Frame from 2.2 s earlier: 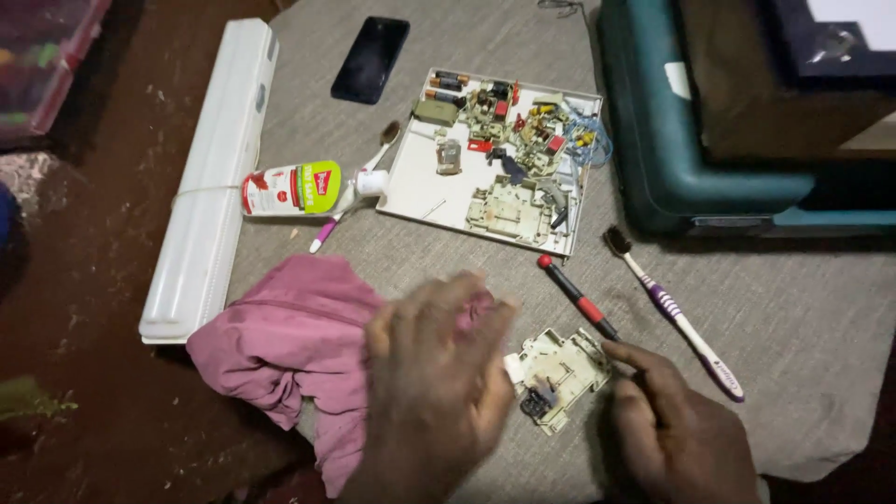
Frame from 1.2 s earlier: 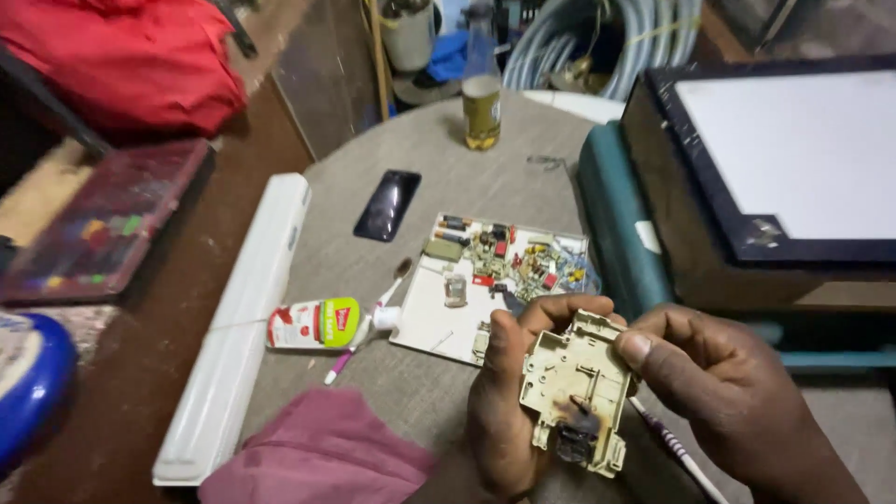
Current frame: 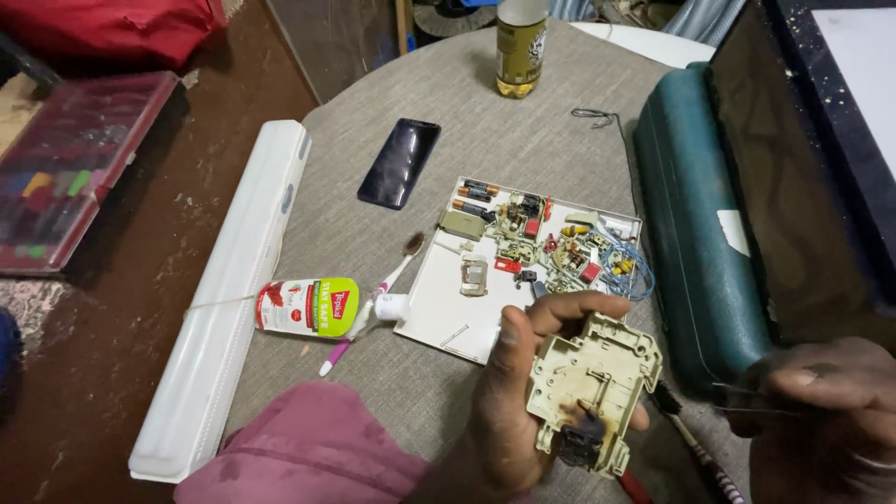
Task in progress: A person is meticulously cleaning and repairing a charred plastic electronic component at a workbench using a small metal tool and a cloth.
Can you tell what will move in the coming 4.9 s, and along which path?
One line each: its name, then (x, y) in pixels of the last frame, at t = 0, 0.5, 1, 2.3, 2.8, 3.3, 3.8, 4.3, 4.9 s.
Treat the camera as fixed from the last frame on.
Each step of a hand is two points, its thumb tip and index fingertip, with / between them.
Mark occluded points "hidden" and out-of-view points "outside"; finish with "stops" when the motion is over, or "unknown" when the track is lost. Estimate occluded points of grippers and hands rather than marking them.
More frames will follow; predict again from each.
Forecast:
charred beige plastic housing: (594, 392) (593, 393) (584, 383) (589, 336) (585, 342) (593, 353) (603, 358) (589, 358) (594, 358)
metal tweezers: (763, 400) (708, 388) (699, 402) hidden (706, 378) (715, 363) (681, 347) (724, 363) (701, 353)
left hand: (511, 317)/(620, 305) (498, 322)/(621, 307) (487, 317)/(610, 299) (546, 324)/(589, 268) (534, 322)/(598, 269) (546, 333)/(607, 286) (552, 343)/(620, 290) (534, 333)/(603, 302) (540, 338)/(604, 298)
right hand: (863, 414)/(790, 387) (795, 409)/(742, 375) (775, 408)/(726, 381) (587, 409)/(582, 383) (683, 373)/(689, 337) (720, 359)/(721, 343) (671, 366)/(673, 335) (723, 375)/(694, 324) (703, 362)/(683, 323)

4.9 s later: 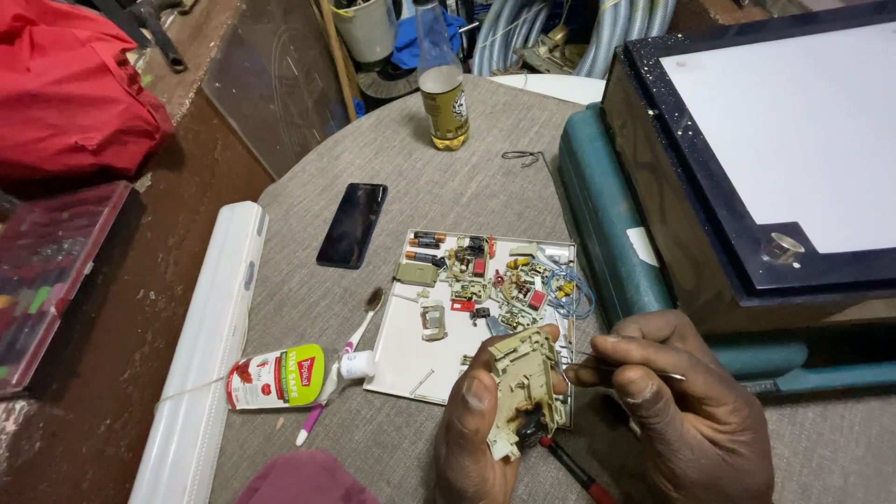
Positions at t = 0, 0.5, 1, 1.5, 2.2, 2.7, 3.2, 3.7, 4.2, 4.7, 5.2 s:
charred beige plastic housing: (525, 391) (522, 386) (531, 393) (518, 390) (523, 387) (513, 385) (516, 390) (518, 389) (525, 389) (476, 370) (463, 369)
metal tweezers: (620, 368) (596, 364) (607, 367) (602, 371) (582, 363) (581, 363) (584, 363) (591, 361) (577, 361) (591, 390) (589, 388)
left hand: (480, 379)/(544, 329) (493, 390)/(538, 324) (502, 394)/(550, 334) (467, 378)/(535, 328) (478, 375)/(535, 324) (450, 351)/(534, 327) (455, 355)/(520, 318) (457, 358)/(525, 325) (470, 356)/(541, 333) (408, 348)/(485, 312) (396, 362)/(467, 311)
right hand: (621, 377)/(603, 343) (586, 380)/(582, 350) (589, 388)/(589, 364) (592, 379)/(590, 360) (589, 382)/(576, 363) (594, 378)/(585, 363) (590, 377)/(585, 360) (594, 374)/(590, 356) (590, 375)/(579, 360) (586, 392)/(576, 388) (576, 399)/(565, 380)

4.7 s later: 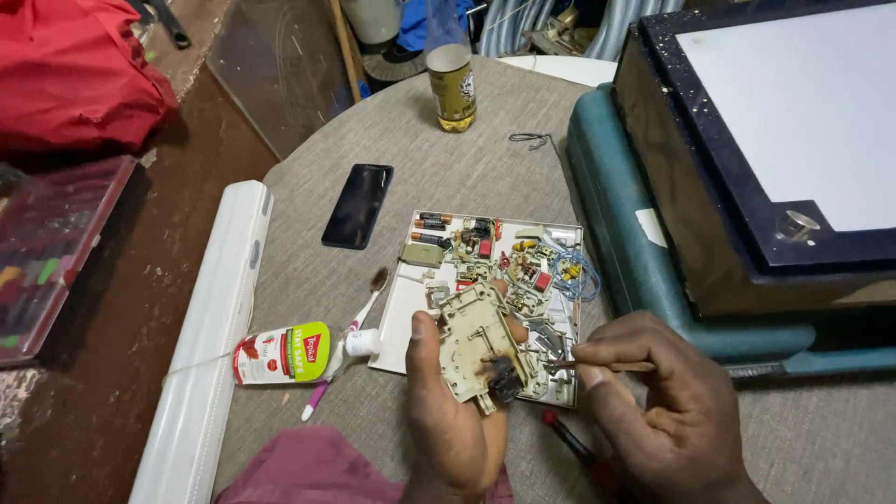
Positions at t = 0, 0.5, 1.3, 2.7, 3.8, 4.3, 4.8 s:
charred beige plastic housing: (482, 344) (469, 343) (465, 344) (464, 340) (466, 345) (469, 345) (490, 344)
metal tweezers: (596, 365) (594, 364) (575, 371) (557, 394) (548, 402) (561, 389) (559, 379)
left hand: (414, 321)/(491, 288) (402, 334)/(473, 287) (399, 345)/(462, 283) (394, 327)/(458, 273) (399, 327)/(471, 269) (401, 325)/(472, 271) (417, 313)/(494, 269)
right hand: (591, 367)/(582, 363) (581, 374)/(570, 356) (564, 382)/(556, 367) (546, 403)/(538, 381) (551, 412)/(528, 397) (564, 399)/(545, 380) (556, 385)/(550, 369)

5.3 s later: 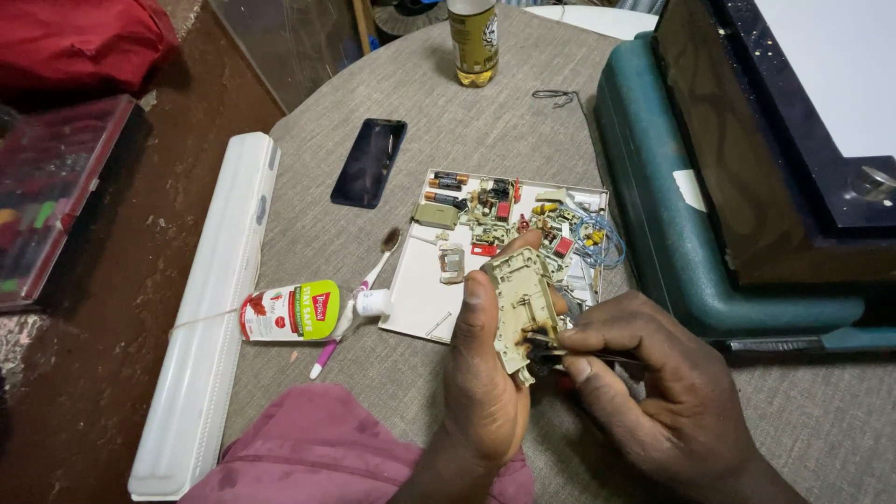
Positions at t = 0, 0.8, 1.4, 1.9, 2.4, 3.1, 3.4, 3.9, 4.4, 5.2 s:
charred beige plastic housing: (524, 314) (529, 320) (534, 323) (541, 329) (537, 326) (525, 310) (402, 271) (413, 288) (417, 293) (444, 313)
metal tweezers: (580, 351) (617, 363) (611, 371) (634, 371) (624, 377) (670, 325) (648, 330) (652, 331) (645, 326) (645, 327)
left hand: (466, 285)/(534, 236) (449, 273)/(556, 245) (456, 288)/(557, 243) (475, 300)/(563, 250) (461, 292)/(564, 245) (497, 290)/(532, 241) (374, 258)/(356, 213) (399, 277)/(376, 232) (421, 305)/(373, 241) (435, 321)/(414, 271)
right hand: (575, 364)/(564, 342) (613, 370)/(614, 358) (607, 372)/(605, 368) (634, 375)/(635, 370) (604, 374)/(612, 375) (698, 337)/(722, 333) (669, 334)/(684, 334) (667, 334)/(676, 334) (661, 329)/(669, 327) (664, 329)/(670, 328)

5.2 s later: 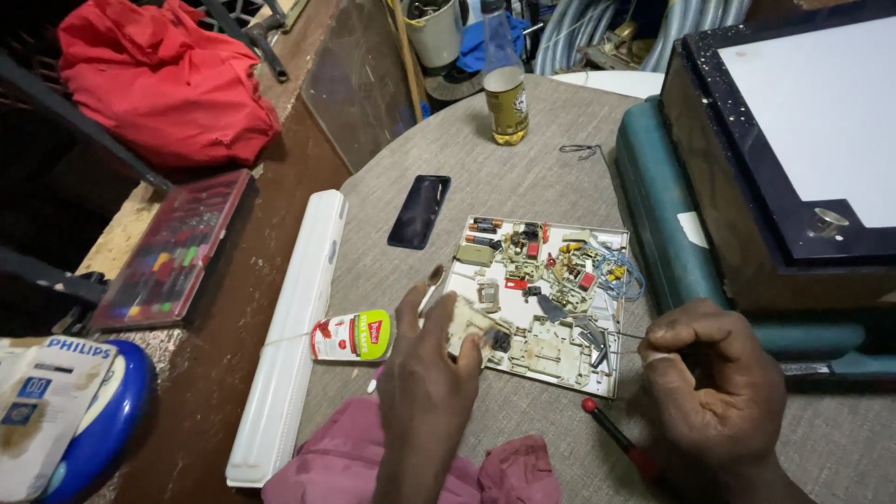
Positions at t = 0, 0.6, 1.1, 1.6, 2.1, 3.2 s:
charred beige plastic housing: (476, 332) (481, 325) stops
left hand: (470, 340)/(453, 299) (486, 357)/(489, 328) (471, 337)/(475, 313) (461, 354)/(466, 315) (453, 360)/(471, 357) (474, 364)/(492, 343)

